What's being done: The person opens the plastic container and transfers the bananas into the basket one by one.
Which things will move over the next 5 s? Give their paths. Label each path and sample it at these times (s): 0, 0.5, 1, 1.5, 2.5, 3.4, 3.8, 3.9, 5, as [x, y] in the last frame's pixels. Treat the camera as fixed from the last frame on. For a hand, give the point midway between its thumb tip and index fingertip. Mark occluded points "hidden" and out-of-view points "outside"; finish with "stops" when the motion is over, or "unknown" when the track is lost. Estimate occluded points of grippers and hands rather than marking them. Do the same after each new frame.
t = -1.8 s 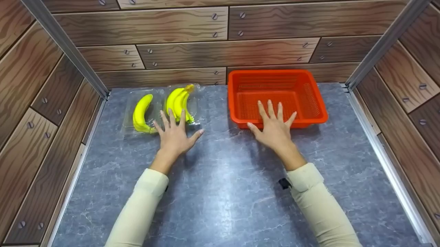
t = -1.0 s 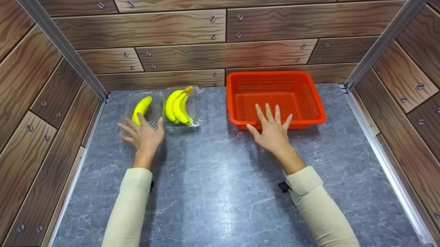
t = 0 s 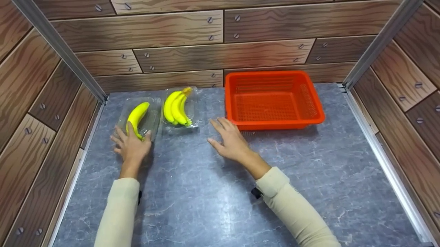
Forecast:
clear plastic clamshell container: [140, 121] [136, 125] [129, 129] [127, 138] [136, 149] [145, 154] [154, 156] [156, 155] [200, 156]
yellow banana bunch: [135, 118] [132, 120] [126, 124] [125, 132] [134, 144] [144, 149] [153, 149] [155, 149] [197, 150]
left hand: [147, 129] [129, 130] [117, 138] [109, 140] [119, 148] [132, 153] [141, 155] [143, 155] [185, 154]
right hand: [217, 133] [217, 134] [210, 139] [209, 142] [166, 156] [172, 153] [182, 152] [184, 152] [227, 155]

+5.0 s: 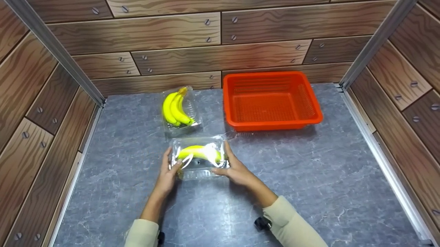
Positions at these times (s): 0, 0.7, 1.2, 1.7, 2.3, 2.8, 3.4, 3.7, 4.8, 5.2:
clear plastic clamshell container: [199, 157] [223, 157] [237, 157] [239, 157] stops
yellow banana bunch: [197, 152] [222, 151] [237, 151] stops
left hand: [184, 156] [207, 155] [221, 154] [221, 157] [223, 166] stops
right hand: [226, 156] [251, 156] [265, 157] [268, 158] [268, 157] [269, 158] [256, 161] [249, 164] [242, 161] [242, 161]

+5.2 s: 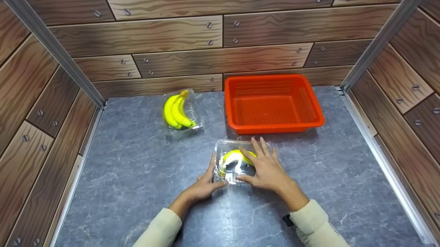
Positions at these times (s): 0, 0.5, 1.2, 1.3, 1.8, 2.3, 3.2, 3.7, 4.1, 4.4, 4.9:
right hand: [244, 164] [244, 163] [244, 161] [245, 162] [250, 166] [259, 170] [262, 166] unknown

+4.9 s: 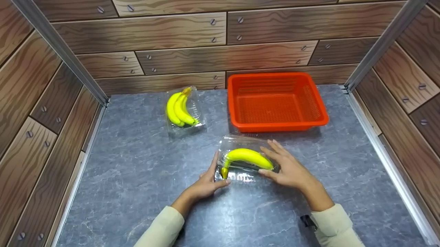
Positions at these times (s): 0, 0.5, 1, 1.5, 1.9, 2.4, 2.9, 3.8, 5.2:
left hand: [230, 166] [230, 167] [228, 166] [228, 166] [230, 166] [230, 167] [234, 174] stops
right hand: [265, 161] [267, 157] [268, 154] [270, 153] [277, 144] [279, 129] [279, 115] [285, 128] [248, 165]

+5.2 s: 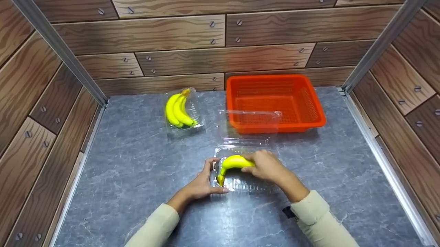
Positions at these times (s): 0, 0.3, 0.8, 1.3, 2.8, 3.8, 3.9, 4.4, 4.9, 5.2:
yellow banana bunch: [242, 162] [241, 161] [241, 162] [241, 161] [252, 136] [289, 107] [292, 103] [299, 89] [298, 87] [296, 93]
right hand: [247, 166] [247, 165] [246, 165] [247, 165] [266, 144] [300, 118] [302, 114] [305, 100] [303, 96] [301, 101]

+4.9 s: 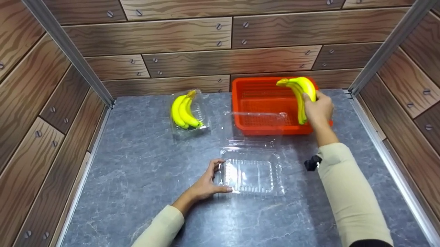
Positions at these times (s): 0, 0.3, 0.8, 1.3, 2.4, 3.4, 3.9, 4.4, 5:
yellow banana bunch: [305, 89] [302, 95] [299, 99] [294, 102] [292, 103] [295, 104] stops
right hand: [309, 98] [307, 103] [308, 110] [299, 114] [298, 114] [311, 106] [297, 143] [279, 165] [278, 174]

